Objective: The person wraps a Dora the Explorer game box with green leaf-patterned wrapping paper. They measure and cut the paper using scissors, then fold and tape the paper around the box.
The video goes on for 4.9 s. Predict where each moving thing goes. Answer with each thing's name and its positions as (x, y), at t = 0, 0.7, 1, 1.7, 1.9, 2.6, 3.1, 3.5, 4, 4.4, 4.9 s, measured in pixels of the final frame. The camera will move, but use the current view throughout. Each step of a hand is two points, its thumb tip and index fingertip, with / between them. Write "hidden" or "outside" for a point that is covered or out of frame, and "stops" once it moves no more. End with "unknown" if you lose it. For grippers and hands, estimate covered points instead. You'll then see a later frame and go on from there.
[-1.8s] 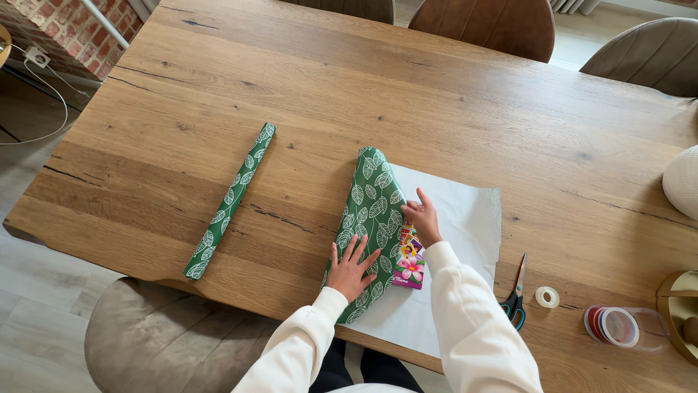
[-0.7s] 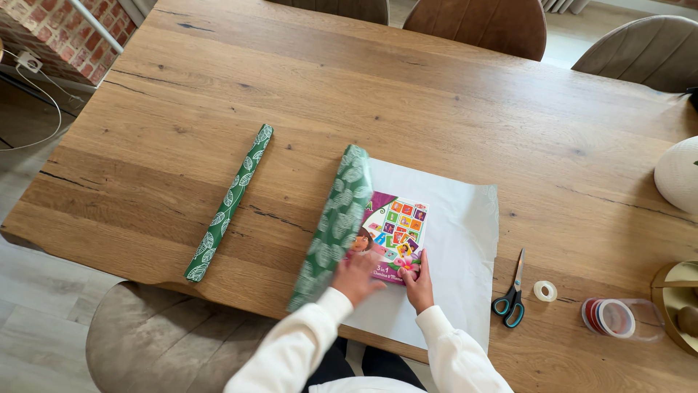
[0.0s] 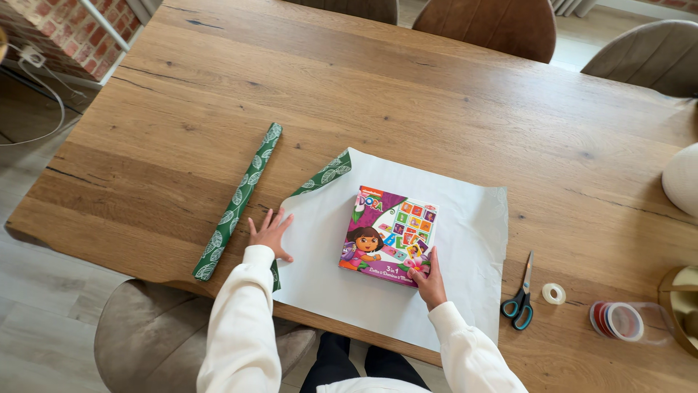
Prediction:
green leaf-patterned wrapping paper sheet: (388, 247) (389, 246) (402, 253) stops
roll of clear tape: (554, 294) (554, 294) (554, 294) (514, 274) (492, 279) (409, 284) (414, 294) (428, 295) (435, 291) (439, 286) (444, 286)
left hand: (290, 264)/(292, 215) (327, 251)/(323, 213) (420, 277)/(423, 253) (490, 294)/(493, 284) (499, 302)/(496, 282) (405, 295)/(405, 288) (415, 307)/(415, 299) (422, 309)/(419, 305) (424, 310)/(428, 309) (436, 306)/(442, 293) (442, 301)/(443, 294)
right hand: (410, 270)/(434, 248) (438, 278)/(455, 264) (535, 297)/(552, 292) (521, 287)/(515, 278) (494, 292)/(485, 280) (415, 292)/(418, 253) (421, 291)/(416, 273) (430, 289)/(427, 277) (436, 285)/(428, 273) (438, 281)/(428, 267) (442, 281)/(445, 257)

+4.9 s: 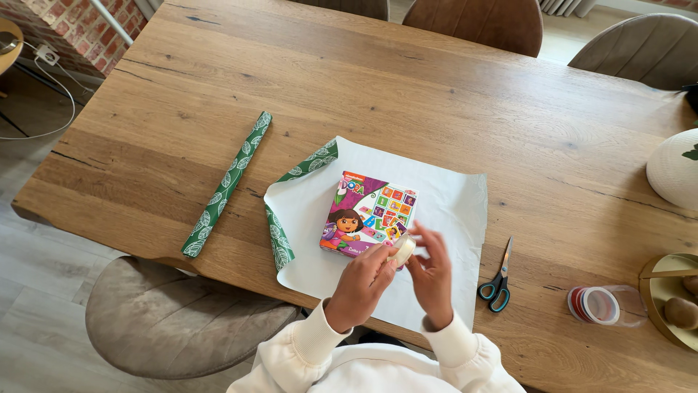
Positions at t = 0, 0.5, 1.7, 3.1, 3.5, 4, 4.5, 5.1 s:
roll of clear tape: (402, 252) (405, 248) (409, 251) (408, 242) (404, 242) (388, 231) (388, 240) (383, 243)
left hand: (394, 262)/(398, 257) (400, 258)/(400, 249) (403, 252)/(408, 262) (398, 248)/(402, 259) (404, 243)/(405, 251) (394, 240)/(384, 228) (391, 246)/(381, 236) (386, 248)/(377, 237)
right hand: (404, 251)/(408, 228) (410, 247)/(409, 232) (417, 252)/(412, 238) (413, 246)/(411, 230) (406, 248)/(407, 234) (405, 248)/(407, 220) (401, 246)/(394, 242) (398, 249)/(390, 242)

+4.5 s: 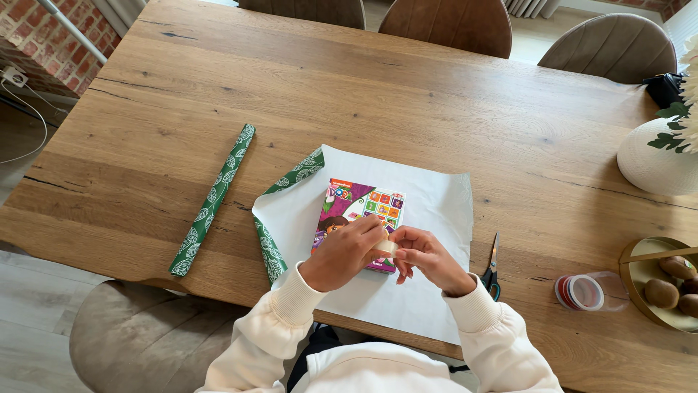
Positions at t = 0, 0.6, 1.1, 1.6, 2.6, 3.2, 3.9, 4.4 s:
roll of clear tape: (385, 248) (380, 251) (380, 252) (378, 252) (373, 260) (370, 254) (387, 254) (385, 254)
left hand: (389, 254)/(378, 244) (384, 255)/(375, 246) (384, 257)/(374, 247) (382, 257)/(373, 246) (382, 252)/(379, 254) (376, 246)/(375, 247) stops

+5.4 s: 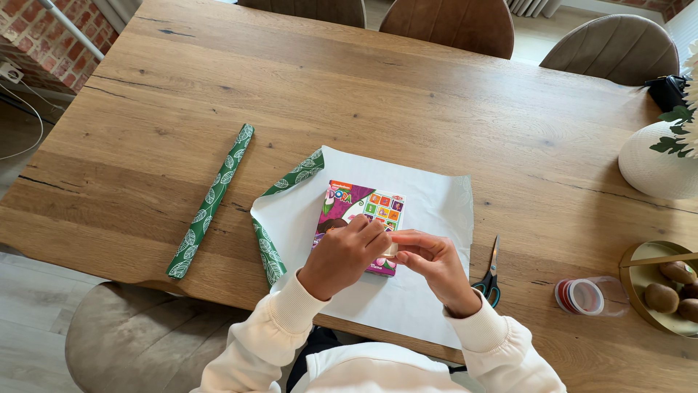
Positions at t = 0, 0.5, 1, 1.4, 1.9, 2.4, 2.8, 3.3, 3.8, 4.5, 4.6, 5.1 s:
roll of clear tape: (388, 249) (387, 249) (382, 268) (377, 267) (377, 264) (370, 257) (377, 267) (374, 265) (373, 241) (412, 256) (421, 262) (451, 286)
left hand: (379, 246)/(378, 242) (382, 248)/(377, 240) (390, 263)/(386, 254) (380, 258)/(378, 256) (387, 257)/(388, 255) (378, 252)/(377, 256) (384, 260)/(382, 265) (379, 253)/(377, 259) (371, 235)/(375, 225) (422, 270)/(421, 230) (429, 275)/(429, 239) (462, 286)/(467, 281)
right hand: (400, 254)/(389, 240) (399, 256)/(387, 240) (398, 272)/(400, 259) (399, 271)/(401, 266) (392, 265)/(396, 254) (399, 271)/(406, 270) (392, 273)/(393, 258) (391, 276)/(400, 273) (406, 242)/(407, 241) (425, 247)/(423, 236) (439, 248)/(437, 235) (497, 278)/(507, 260)

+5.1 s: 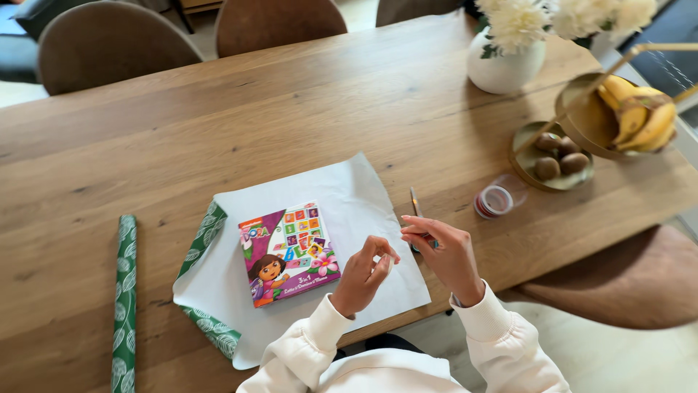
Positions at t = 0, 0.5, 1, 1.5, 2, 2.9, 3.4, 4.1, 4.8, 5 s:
roll of clear tape: (378, 263) (409, 277) (417, 290) (449, 330) (490, 335) hidden hidden (513, 344) stops
black and teal scissors: (419, 215) (419, 215) (419, 215) (419, 215) (419, 215) (427, 218) (449, 231) (533, 301) (525, 304) (526, 306)
left hand: (387, 258)/(389, 251) (421, 275)/(426, 269) (424, 288)/(426, 291) (448, 313)/(450, 313) (475, 314)/(477, 318) (480, 310)/(476, 310) (480, 313)/(477, 315) (499, 322)/(479, 306) (504, 328)/(487, 312) (507, 331)/(486, 311)
right hand: (407, 236)/(406, 218) (433, 249)/(439, 237) (440, 260)/(446, 247) (454, 285)/(455, 270) (467, 296)/(464, 285) (427, 238)/(431, 218) (467, 245)/(453, 219) (561, 314)/(526, 304) (551, 316)/(518, 308) (552, 316)/(521, 312)

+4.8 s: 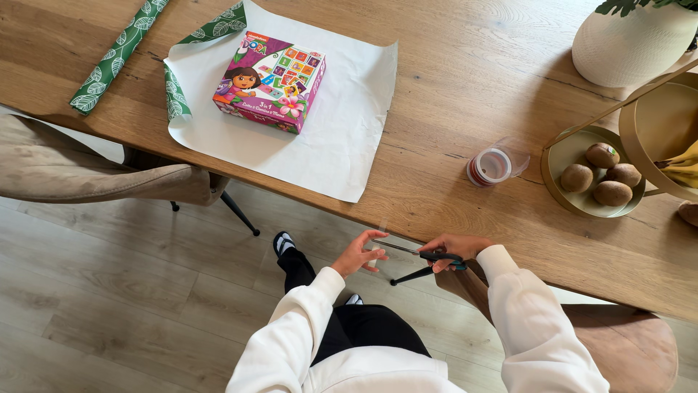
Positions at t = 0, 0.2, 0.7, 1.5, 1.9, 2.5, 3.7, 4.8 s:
green leaf-patterned wrapping paper sheet: (284, 100) (284, 100) (284, 100) (284, 100) (284, 100) (284, 100) (284, 100) (295, 111)
roll of clear tape: (370, 260) (372, 258) (370, 252) (370, 256) (378, 221) (402, 204) (392, 200) (392, 200)
black and teal scissors: (423, 254) (422, 256) (459, 215) (454, 211) stops
cut piece of clear tape: (382, 227) (382, 227) (382, 227) (385, 222) (416, 203) (430, 204) (182, 104) (229, 99)
left hand: (384, 250)/(384, 236) (384, 254)/(385, 235) (378, 254)/(383, 223) (377, 258)/(377, 222) (388, 236)/(384, 203) (404, 211)/(410, 217) (181, 107)/(184, 112) (172, 81)/(174, 74)
right hand: (433, 272)/(415, 254) (434, 273)/(414, 257) (472, 242)/(458, 211) (386, 227)/(387, 226) (421, 202)/(420, 201) (436, 209)/(442, 208) (183, 98)/(186, 91) (231, 94)/(236, 93)

